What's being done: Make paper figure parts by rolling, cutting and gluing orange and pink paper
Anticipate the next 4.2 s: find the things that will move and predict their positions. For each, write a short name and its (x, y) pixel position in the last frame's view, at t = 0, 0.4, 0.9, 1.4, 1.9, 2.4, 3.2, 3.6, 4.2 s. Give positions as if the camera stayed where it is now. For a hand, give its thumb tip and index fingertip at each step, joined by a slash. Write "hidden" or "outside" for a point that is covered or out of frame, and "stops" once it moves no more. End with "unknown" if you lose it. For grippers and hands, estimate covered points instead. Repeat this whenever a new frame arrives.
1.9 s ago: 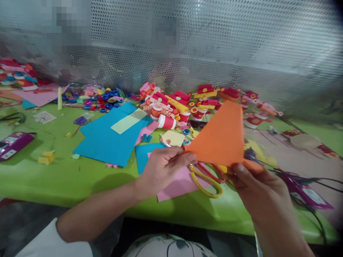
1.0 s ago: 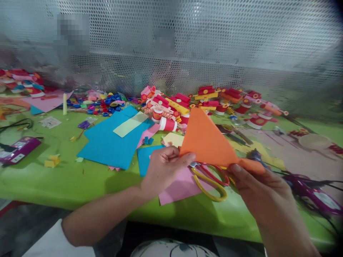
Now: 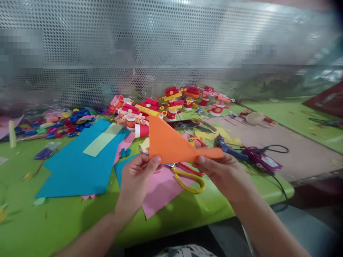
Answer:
rolled orange paper: (173, 146) (172, 148) (172, 147) (174, 145) (172, 145) (170, 147) (170, 146) (169, 142) (192, 161)
left hand: (160, 156)/(158, 163) (160, 156)/(157, 165) (161, 156)/(159, 164) (167, 161)/(161, 162) (161, 157)/(156, 163) (157, 153)/(154, 167) (156, 152)/(156, 162) (161, 157)/(159, 153) (172, 180)/(177, 177)
right hand: (198, 157)/(200, 152) (199, 156)/(199, 153) (198, 153)/(200, 151) (198, 151)/(198, 149) (194, 155)/(196, 150) (191, 160)/(193, 155) (192, 155)/(195, 151) (198, 154)/(199, 146) (201, 141)/(193, 144)

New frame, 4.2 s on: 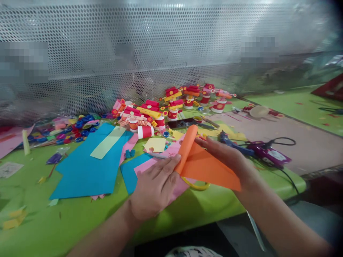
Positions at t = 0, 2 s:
rolled orange paper: (194, 157) (159, 150)
left hand: (176, 177)/(180, 173) (157, 146)/(162, 150)

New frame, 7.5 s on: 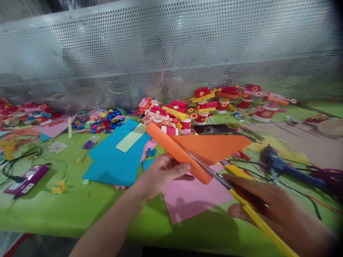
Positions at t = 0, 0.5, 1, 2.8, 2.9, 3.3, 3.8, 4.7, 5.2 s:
rolled orange paper: (183, 153) (185, 154) (185, 157) (182, 158) (181, 159) (174, 161) (174, 161) (192, 200) (212, 171)
scissors with yellow and red handles: (233, 191) (231, 190) (229, 189) hidden hidden (232, 185) (227, 185) (257, 211) (257, 211)
left hand: (193, 164)/(197, 160) (199, 167)/(200, 165) (201, 171)/(204, 165) (189, 170)/(190, 157) (189, 165)/(189, 158) (183, 162)/(184, 156) (180, 157)/(190, 154) (202, 175)/(222, 215) (199, 171)/(188, 152)
right hand: (224, 202)/(218, 181) (219, 198)/(214, 181) (217, 197)/(211, 180) unknown

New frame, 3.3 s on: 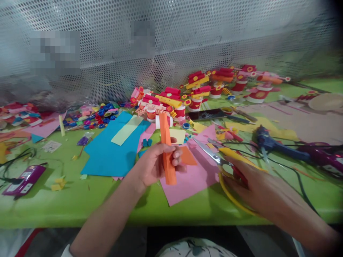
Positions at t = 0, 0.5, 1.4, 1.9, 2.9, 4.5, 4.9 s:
rolled orange paper: (167, 148) (167, 148) (186, 182) (205, 154) (202, 146) (185, 135) (185, 135)
scissors with yellow and red handles: (224, 166) (219, 166) (243, 186) (243, 186) (243, 186) hidden (223, 172)
left hand: (176, 148)/(177, 143) (173, 144)/(183, 141) (195, 158)/(213, 193) (192, 155)/(182, 139) (183, 146)/(180, 142) (170, 139)/(172, 136) (170, 138)/(171, 136)
right hand: (223, 173)/(222, 158) (221, 172)/(220, 162) (208, 169)/(195, 161) (221, 176)/(210, 169) (225, 148)/(215, 138) unknown

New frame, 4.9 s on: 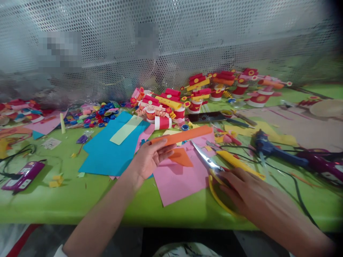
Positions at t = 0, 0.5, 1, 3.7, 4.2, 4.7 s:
rolled orange paper: (182, 136) (182, 135) (187, 137) (191, 135) (194, 136) (195, 140)
scissors with yellow and red handles: (219, 174) (223, 171) (226, 172) hidden hidden hidden
left hand: (167, 139)/(169, 137) (166, 138)/(168, 137) (171, 140)/(168, 137) (177, 148)/(177, 134) (176, 151)/(180, 139) (178, 152)/(180, 139)
right hand: (223, 181)/(218, 175) (225, 180)/(231, 186) (232, 184)/(231, 187) unknown

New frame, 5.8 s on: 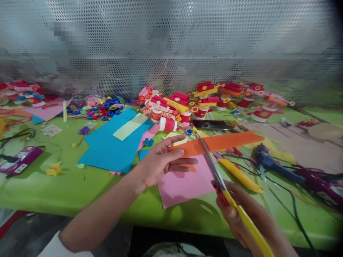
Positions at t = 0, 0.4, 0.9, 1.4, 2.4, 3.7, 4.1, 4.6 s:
rolled orange paper: (203, 146) (188, 148) (187, 147) (179, 142) (188, 153) (199, 172) (196, 166) (201, 164)
scissors with yellow and red handles: (225, 191) (225, 190) (229, 194) (226, 180) (216, 184) stops
left hand: (185, 149)/(187, 136) (185, 150)/(186, 137) (178, 147)/(180, 140) (182, 145)/(173, 139) (193, 160)/(189, 147) (207, 177)/(200, 155) (200, 164)/(185, 149) (200, 164)/(196, 159)
right hand: (222, 197)/(213, 184) (221, 194)/(215, 181) (236, 206)/(218, 183) (223, 192)/(226, 176) (217, 180)/(220, 158) (204, 186)/(195, 184) (210, 178)/(200, 175) (212, 180)/(210, 161)

